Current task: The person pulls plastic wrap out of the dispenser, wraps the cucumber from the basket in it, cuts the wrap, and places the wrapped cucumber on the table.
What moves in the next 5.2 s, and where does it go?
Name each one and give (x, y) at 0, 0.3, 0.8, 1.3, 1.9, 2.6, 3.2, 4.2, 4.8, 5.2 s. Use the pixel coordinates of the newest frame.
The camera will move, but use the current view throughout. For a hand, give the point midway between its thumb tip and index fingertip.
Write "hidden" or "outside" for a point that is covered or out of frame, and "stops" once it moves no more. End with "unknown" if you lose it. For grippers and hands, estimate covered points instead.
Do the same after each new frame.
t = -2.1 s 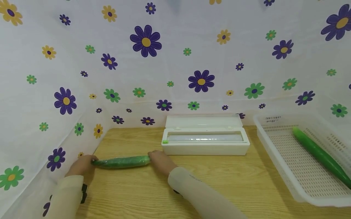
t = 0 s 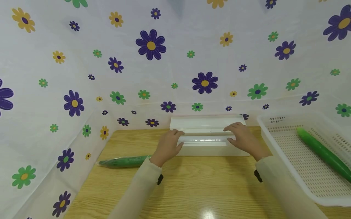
left hand: (178, 136) (178, 136) (176, 137) (175, 138) (174, 138) (174, 135) (173, 134) (173, 134) (172, 133) (171, 130)
right hand: (217, 133) (226, 132) (224, 134) (224, 136) (227, 135) (225, 138) (226, 137) (230, 134) (231, 132) (232, 129)

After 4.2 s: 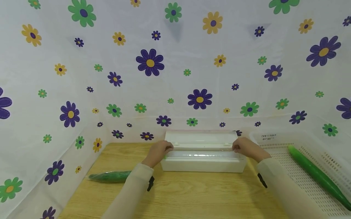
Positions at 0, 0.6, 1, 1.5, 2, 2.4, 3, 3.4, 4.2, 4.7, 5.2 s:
clear plastic wrap: (203, 153) (203, 152) (203, 151) (204, 150) (203, 147) (203, 145) (204, 143) (204, 142) (205, 140) (206, 141) (207, 142)
left hand: (168, 147) (167, 146) (166, 143) (165, 140) (164, 136) (163, 134) (162, 129) (161, 126) (160, 124) (160, 127) (158, 131)
right hand: (224, 148) (225, 147) (226, 143) (229, 141) (231, 136) (231, 133) (232, 129) (234, 126) (237, 122) (242, 125) (247, 128)

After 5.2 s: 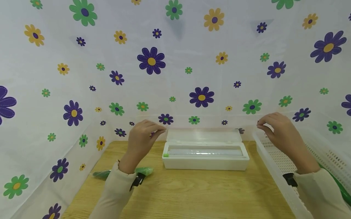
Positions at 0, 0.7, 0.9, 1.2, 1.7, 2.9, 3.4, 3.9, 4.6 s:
clear plastic wrap: (208, 141) (210, 156) (210, 163) (210, 174) (209, 187) stops
left hand: (160, 129) (158, 161) (158, 171) (160, 186) (160, 201) (163, 205) (164, 202) (169, 200) (192, 212)
right hand: (249, 126) (254, 156) (253, 168) (252, 185) (247, 202) (242, 207) (237, 203) (238, 204) (242, 207)

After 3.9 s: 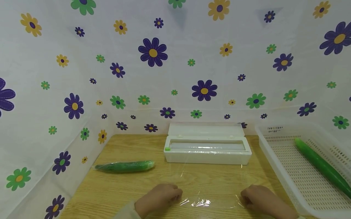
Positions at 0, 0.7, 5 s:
clear plastic wrap: (210, 184) (211, 183) (207, 176)
green cucumber: (326, 168) (326, 168) (310, 126)
left hand: (170, 194) (193, 205) (195, 209)
right hand: (239, 198) (244, 201) (287, 124)

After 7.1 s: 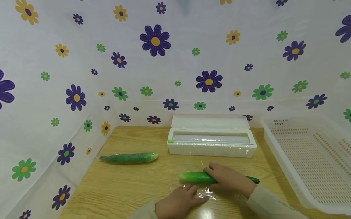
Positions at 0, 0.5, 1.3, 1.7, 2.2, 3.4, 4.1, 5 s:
green cucumber: (219, 178) (218, 181) (216, 183) stops
left hand: (198, 204) (197, 204) (195, 205) (193, 207) (172, 190) (173, 175) (176, 173) (171, 185)
right hand: (199, 176) (200, 178) (202, 179) (201, 181) (204, 179) (207, 179) stops

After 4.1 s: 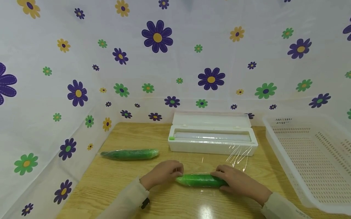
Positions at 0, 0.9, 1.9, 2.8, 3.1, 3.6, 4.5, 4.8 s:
left hand: (177, 170) (171, 182) (179, 172) (171, 186) (174, 180) (176, 173) (173, 175) (174, 179)

